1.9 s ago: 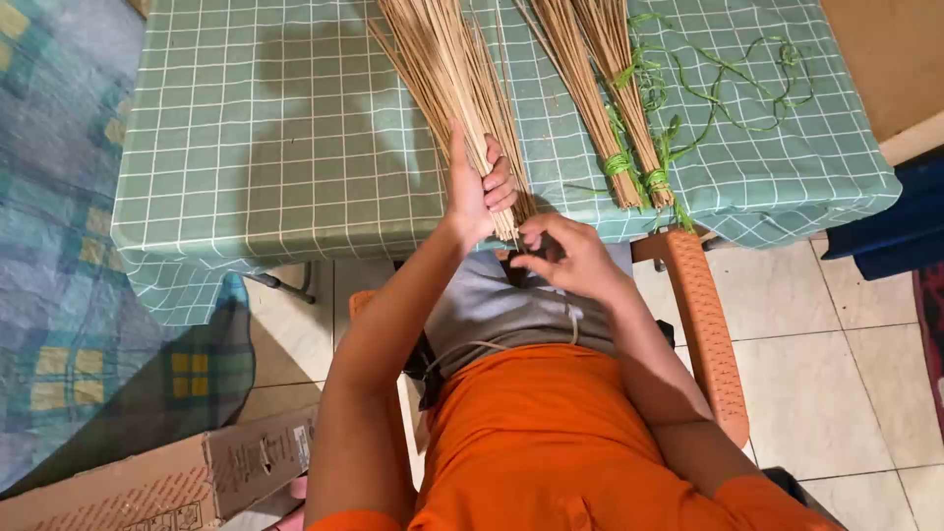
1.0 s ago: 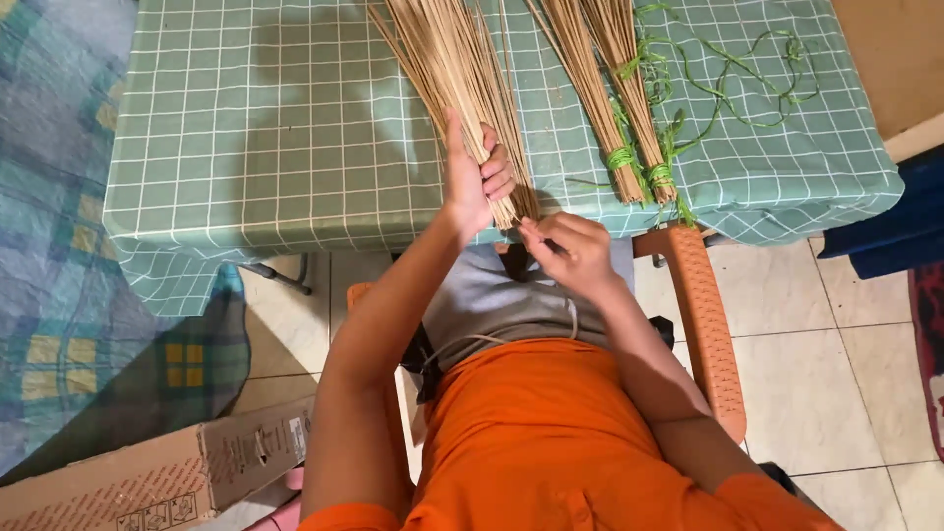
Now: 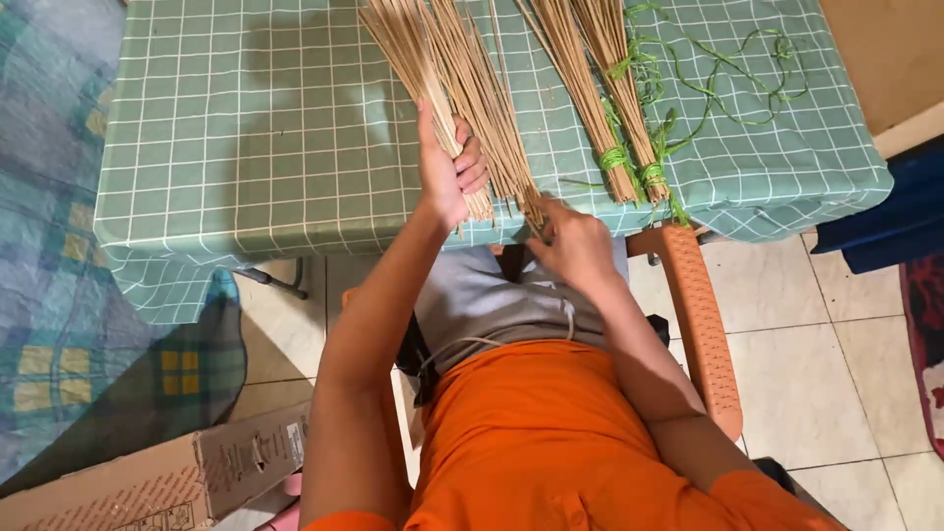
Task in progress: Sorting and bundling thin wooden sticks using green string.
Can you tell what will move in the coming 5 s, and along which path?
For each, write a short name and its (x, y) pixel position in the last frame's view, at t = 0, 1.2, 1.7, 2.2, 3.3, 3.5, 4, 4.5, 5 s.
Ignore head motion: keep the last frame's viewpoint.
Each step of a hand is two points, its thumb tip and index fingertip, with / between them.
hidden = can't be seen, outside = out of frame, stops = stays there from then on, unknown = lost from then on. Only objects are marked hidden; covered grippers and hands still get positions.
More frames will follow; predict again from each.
bundle of thin wooden sticks: (420, 81) (469, 80) (459, 84) (454, 83) (451, 82) (451, 87) (447, 88) (457, 76) (457, 84)
single thin wooden stick: hidden (523, 121) (523, 121) (523, 121) (527, 125) (555, 97) (574, 96) (482, 108) hidden
left hand: (425, 101)/(461, 143) (519, 131)/(513, 159) (445, 109)/(491, 158) (439, 103)/(480, 158) (447, 112)/(479, 167) (446, 110)/(477, 165) (473, 111)/(489, 161) (501, 123)/(505, 165) (482, 114)/(496, 168)
right hand: (529, 241)/(528, 197) (512, 230)/(519, 240) (493, 243)/(499, 224) (525, 218)/(526, 203) (578, 179)/(577, 182) (603, 175)/(597, 176) (587, 197)/(587, 210) (502, 235)/(511, 241) (503, 228)/(532, 204)

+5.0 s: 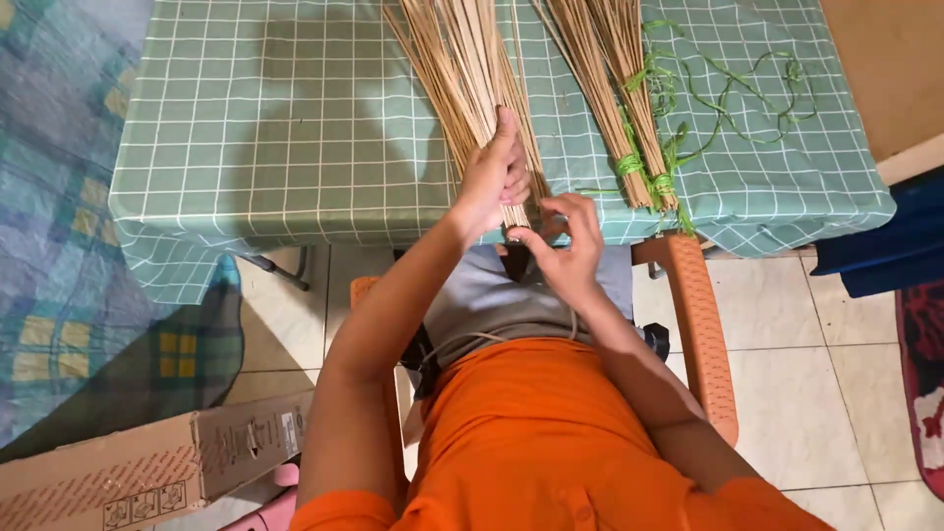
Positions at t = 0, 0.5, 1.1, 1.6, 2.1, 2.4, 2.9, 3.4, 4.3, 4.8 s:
bundle of thin wooden sticks: (481, 81) (482, 86) (457, 88) (460, 89) (469, 81) (484, 78) (496, 94) (463, 92) (469, 88) (480, 90)
single thin wooden stick: hidden hidden hidden (517, 98) (542, 86) (502, 96) hidden hidden hidden hidden
single thin wooden stick: hidden hidden hidden hidden hidden hidden hidden hidden (530, 87) (555, 92)
left hand: (503, 112)/(512, 166) (485, 111)/(518, 159) (446, 100)/(490, 154) (450, 99)/(493, 154) (487, 101)/(512, 148) (539, 124)/(531, 171) (530, 125)/(526, 173) (505, 113)/(494, 151) (513, 121)/(496, 155) (518, 122)/(521, 157)
right hand: (515, 225)/(545, 203) (512, 230)/(520, 221) (544, 221)/(546, 206) (556, 203)/(565, 209) (563, 217)/(565, 222) (514, 236)/(520, 237) (522, 232)/(538, 223) (540, 224)/(538, 220) (596, 191)/(593, 183) (598, 203)/(593, 202)

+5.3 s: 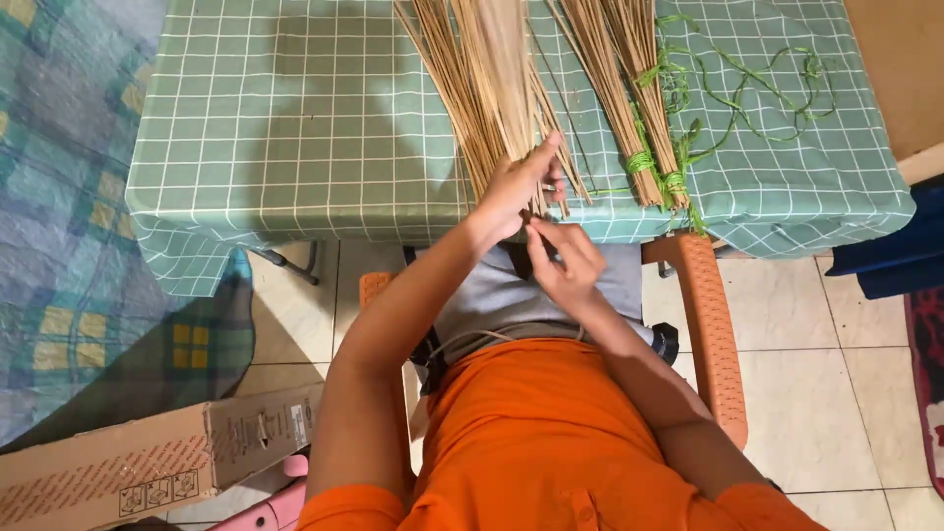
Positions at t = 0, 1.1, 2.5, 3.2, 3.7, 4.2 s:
bundle of thin wooden sticks: (506, 81) (497, 88) (475, 73) (489, 75) (481, 76) (479, 75)
single thin wooden stick: hidden hidden (537, 82) (575, 93) (495, 91) hidden
left hand: (561, 131)/(562, 168) (528, 121)/(542, 169) (518, 117)/(504, 157) (519, 117)/(533, 148) (536, 115)/(539, 168) (530, 122)/(516, 159)
right hand: (531, 227)/(532, 223) (529, 229)/(545, 212) (602, 186)/(601, 183) (588, 208)/(587, 223) (525, 225)/(529, 233) (532, 225)/(534, 216)

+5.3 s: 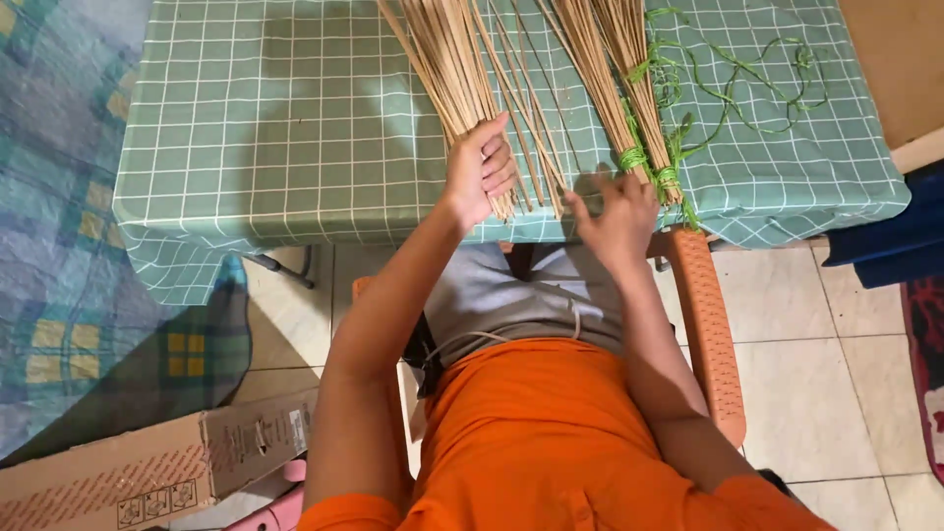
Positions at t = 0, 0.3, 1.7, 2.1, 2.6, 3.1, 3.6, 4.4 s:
bundle of thin wooden sticks: (460, 77) (464, 80) (467, 82) (464, 81) (454, 62) (484, 50) (530, 41) (420, 59)
left hand: (502, 112)/(487, 150) (508, 114)/(490, 151) (520, 115)/(506, 163) (538, 139)/(516, 182) (528, 130)/(509, 168) (532, 185)/(515, 189) (559, 172)/(563, 151) (549, 103)/(545, 102)
right hand: (571, 194)/(595, 177) (593, 190)/(594, 190) (523, 221)/(526, 216) (544, 216)/(530, 206) (526, 182)/(517, 172) (447, 124)/(492, 60) (500, 52)/(503, 53) (544, 146)/(546, 50)

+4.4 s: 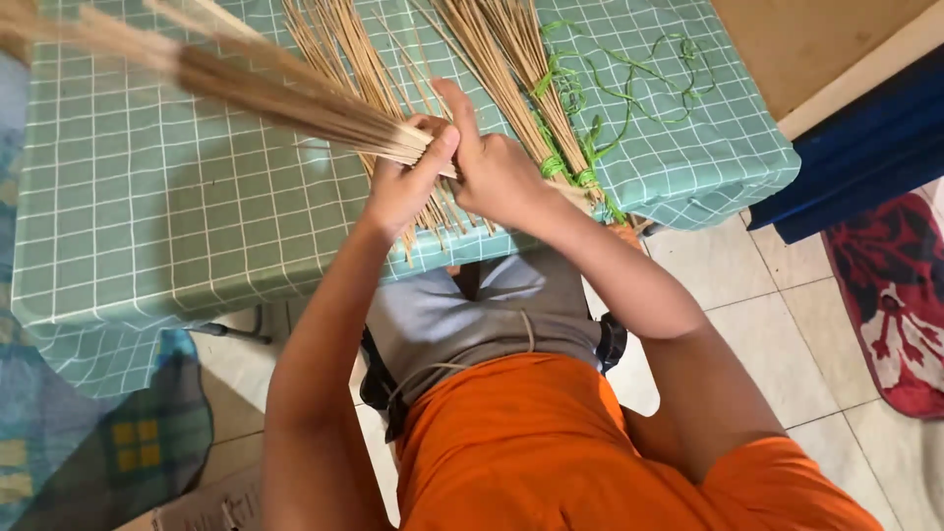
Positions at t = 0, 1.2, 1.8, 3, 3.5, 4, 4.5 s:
bundle of thin wooden sticks: (317, 112) (322, 159) (277, 195) (298, 203) (202, 168) (213, 168) (165, 178)
green string: (636, 74) (636, 74) (648, 67) (438, 103) (422, 156) (438, 163) (504, 254)
left hand: (457, 134)/(455, 132) (489, 152)/(492, 156) (402, 175)/(417, 181) (420, 161)/(445, 159) (365, 104)/(390, 104) (394, 147)/(411, 161) (318, 139)/(341, 149)
right hand: (461, 175)/(439, 87) (496, 194)/(479, 129) (561, 65)/(555, 45) (471, 196)/(466, 210) (475, 196)/(462, 198) (514, 225)/(507, 251) (494, 249)/(464, 234)

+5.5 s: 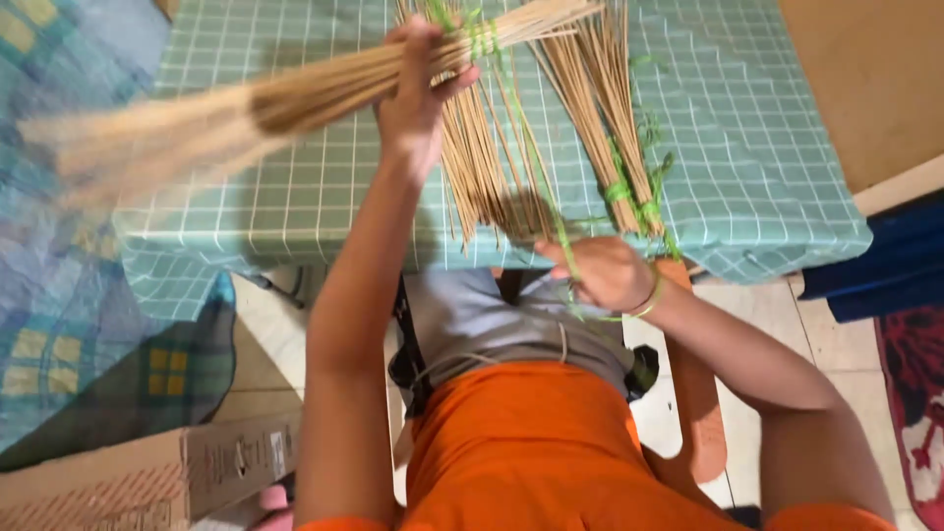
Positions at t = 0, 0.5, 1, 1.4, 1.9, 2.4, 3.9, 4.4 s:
bundle of thin wooden sticks: (325, 89) (399, 126) (378, 108) (353, 95) (418, 129) (375, 111) (331, 186) (335, 201)
green string: (524, 133) (551, 212) (561, 172) (518, 71) (537, 221) (529, 210) (526, 193) (532, 220)
left hand: (432, 43)/(437, 46) (511, 177)/(523, 185) (523, 139)/(533, 144) (437, 56)/(465, 61) (498, 165)/(509, 183) (486, 174)/(498, 171) (501, 180)/(503, 166) (512, 216)/(513, 199)
right hand: (556, 259)/(546, 252) (681, 72)/(648, 90) (660, 129)/(630, 134) (580, 221)/(567, 230) (661, 67)/(640, 82) (581, 177)/(560, 180) (545, 163)/(531, 170) (540, 174)/(541, 166)

